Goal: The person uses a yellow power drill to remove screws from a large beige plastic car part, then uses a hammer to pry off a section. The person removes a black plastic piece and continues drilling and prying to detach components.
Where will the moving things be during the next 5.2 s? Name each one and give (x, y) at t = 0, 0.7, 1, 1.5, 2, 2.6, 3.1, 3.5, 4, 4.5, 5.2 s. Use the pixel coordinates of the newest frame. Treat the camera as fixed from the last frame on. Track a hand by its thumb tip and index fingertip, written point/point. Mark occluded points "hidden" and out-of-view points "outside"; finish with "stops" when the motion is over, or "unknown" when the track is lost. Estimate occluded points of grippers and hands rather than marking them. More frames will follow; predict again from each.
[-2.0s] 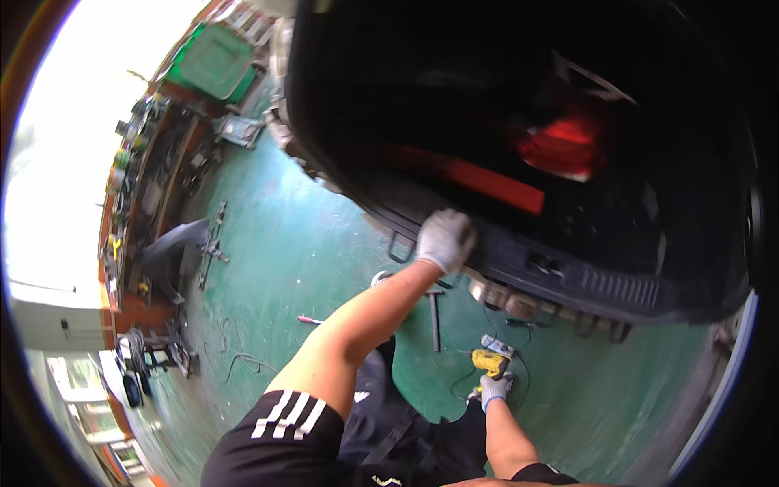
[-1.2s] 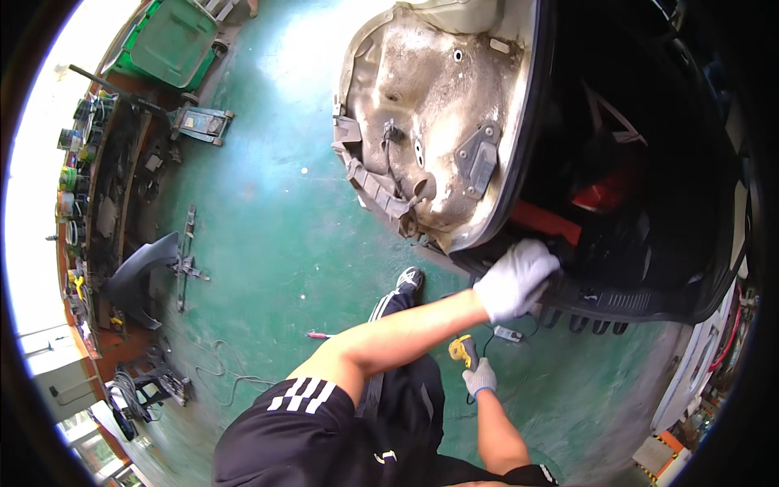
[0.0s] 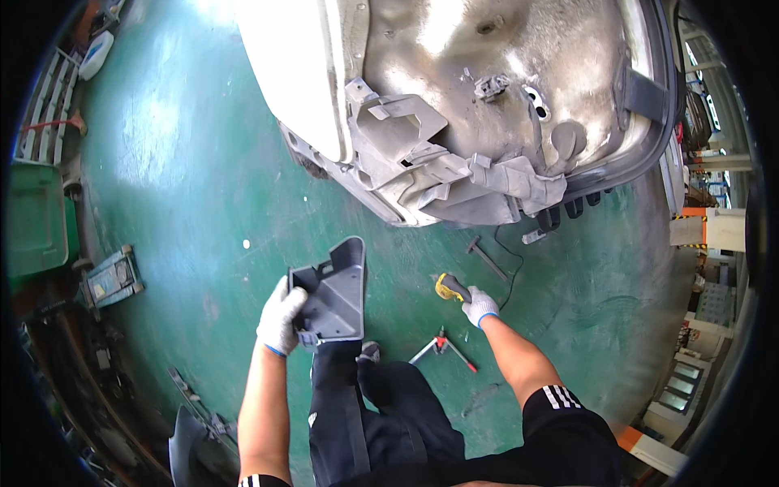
yellow corded power drill: (450, 289) (451, 288) (456, 292) (457, 299) (458, 307) (461, 327) (455, 324) (448, 317) stops
black plastic bumper bracket: (332, 298) (385, 274) (404, 298) (424, 300) (413, 271) (396, 259) (409, 254) (395, 258) (411, 246) (418, 258) (422, 255)
left hand: (303, 291)/(309, 274) (353, 292)/(352, 232) (370, 304)/(369, 249) (404, 300)/(413, 255) (390, 261)/(392, 212) (367, 253)/(363, 203) (385, 238)/(377, 201) (382, 240)/(376, 195) (384, 225)/(364, 192) (400, 240)/(382, 213) (404, 237)/(385, 211)
right hand: (465, 305)/(469, 293) (459, 302)/(463, 296) (462, 310)/(465, 304) (461, 319)/(464, 313) (460, 326)/(465, 320) (456, 344)/(457, 344) (446, 343)/(451, 340) (442, 329)/(447, 331) stops

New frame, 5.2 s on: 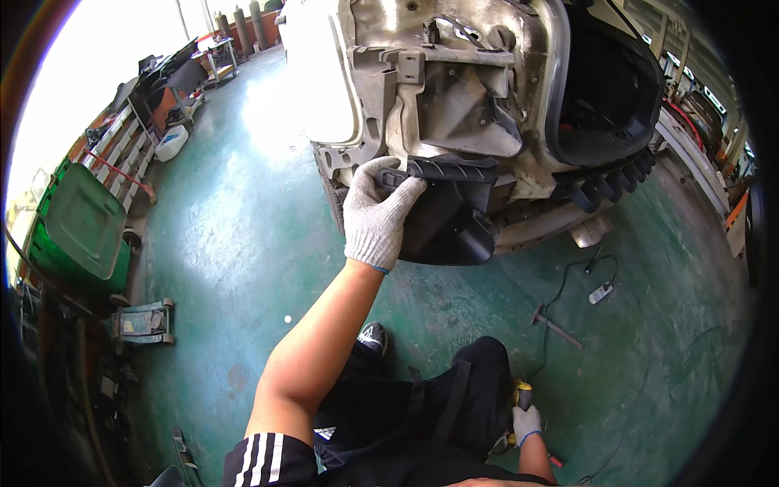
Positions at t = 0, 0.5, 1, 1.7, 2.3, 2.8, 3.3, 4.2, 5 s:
yellow corded power drill: (522, 396) (535, 379) (571, 258) (554, 238) (554, 232) (561, 232) (568, 230) stops
black plastic bumper bracket: (446, 214) (410, 267) (358, 268) (415, 246) stops
left hand: (417, 183)/(397, 165) (414, 240)/(408, 221) (356, 245)/(354, 234) (409, 224)/(403, 210) (409, 216)/(404, 209) stops
right hand: (516, 410)/(522, 412) (532, 398)/(537, 394) (564, 318)/(565, 286) (548, 293)/(547, 265) (551, 290)/(553, 268) (557, 289)/(559, 268) (563, 290)/(563, 264) stops

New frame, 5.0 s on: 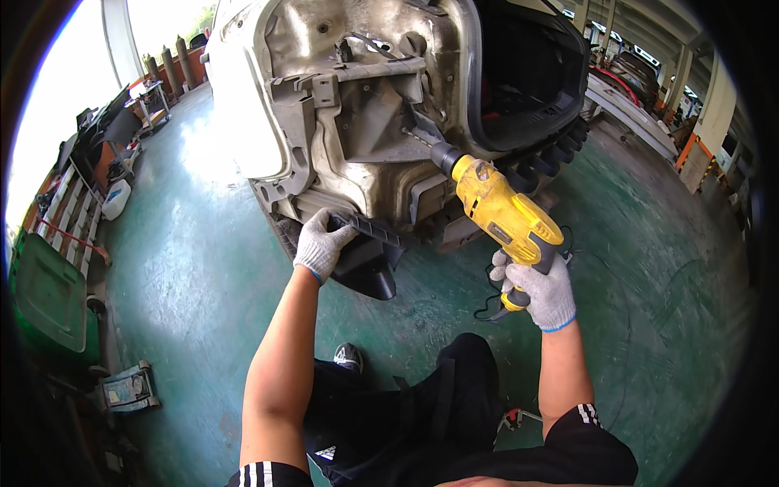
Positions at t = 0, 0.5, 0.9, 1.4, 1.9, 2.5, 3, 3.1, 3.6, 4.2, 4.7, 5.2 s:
right hand: (512, 268)/(508, 245) (512, 272)/(505, 248) (513, 268)/(507, 246) (510, 269)/(506, 249) (509, 269)/(506, 248) (510, 270)/(506, 248) (511, 269)/(506, 247) (511, 269)/(506, 248) (509, 271)/(506, 252) (511, 270)/(506, 250) (512, 273)/(505, 250) (508, 286)/(500, 251)

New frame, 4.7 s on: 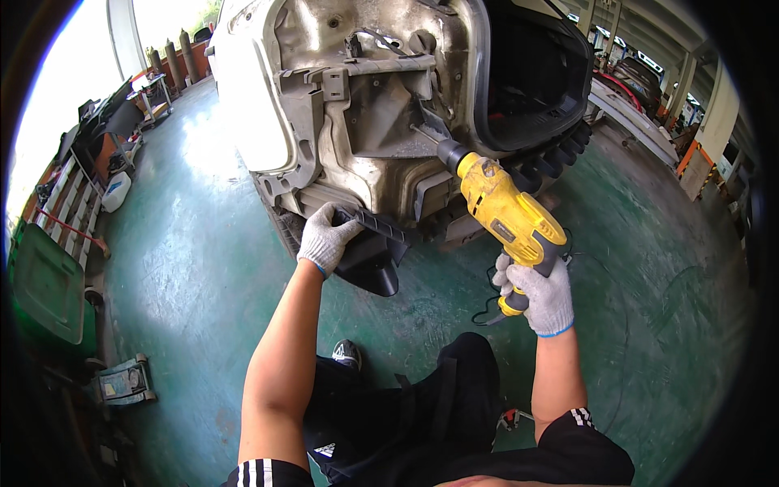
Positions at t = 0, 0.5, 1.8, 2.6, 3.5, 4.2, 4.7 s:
yellow corded power drill: (511, 212) (507, 225) (554, 265) (544, 261) (462, 211) stops
right hand: (515, 271)/(508, 248) (511, 284)/(504, 249) (538, 297)/(541, 282) (540, 316)/(537, 288) (473, 274)/(470, 242) stops

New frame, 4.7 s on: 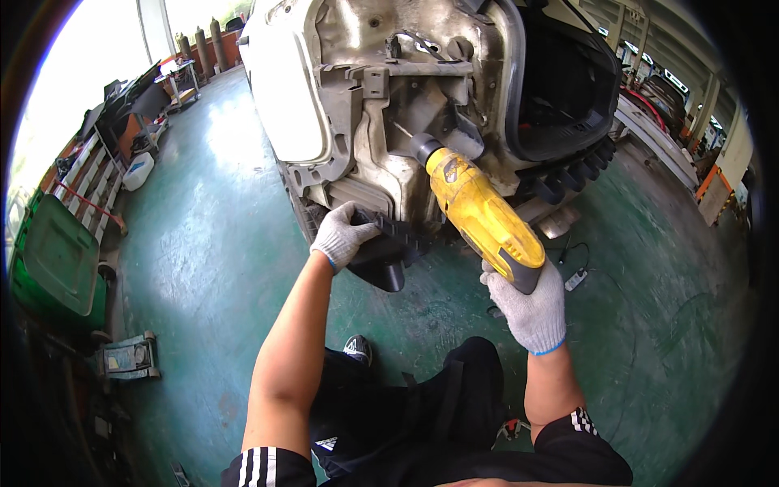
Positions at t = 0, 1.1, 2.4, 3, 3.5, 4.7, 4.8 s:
yellow corded power drill: (483, 217) (480, 218) (495, 207) (486, 212) (485, 212) (568, 272) (571, 272)
black plastic bumper bracket: (382, 252) (313, 287) (311, 283) stops
left hand: (377, 229)/(370, 223) (297, 264)/(294, 264) (297, 262)/(292, 260) (298, 261)/(292, 260) (299, 261)/(294, 259) (290, 261)/(288, 258) (293, 262)/(289, 259)
right hand: (493, 278)/(498, 250) (487, 280)/(497, 252) (502, 273)/(498, 248) (491, 279)/(494, 251) (489, 278)/(491, 254) (551, 305)/(554, 291) (554, 303)/(560, 289)

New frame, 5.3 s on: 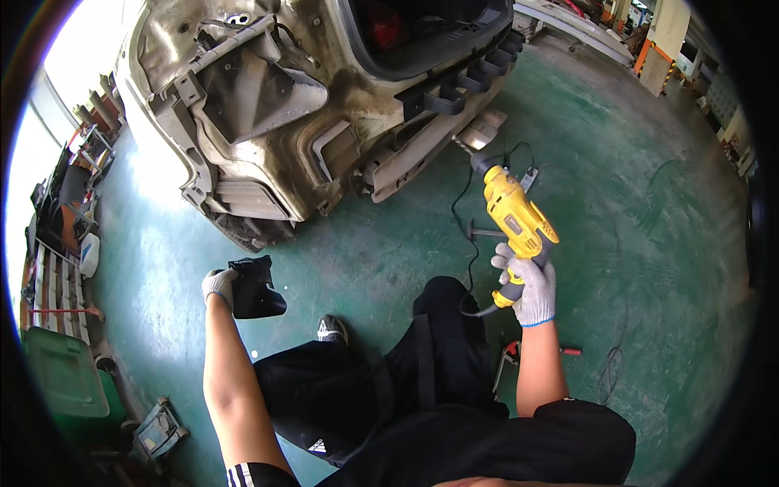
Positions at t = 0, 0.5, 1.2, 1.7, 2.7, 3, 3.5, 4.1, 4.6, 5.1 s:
yellow corded power drill: (516, 213) (514, 171) (522, 182) (428, 160) (359, 112) (359, 114) (352, 95) (352, 97) stops
right hand: (516, 260)/(514, 240) (508, 215)/(509, 197) (521, 231)/(517, 213) (451, 229)/(438, 196) (389, 188)/(379, 148) (390, 188)/(382, 149) (399, 166)/(393, 134) (392, 169)/(392, 126) stops

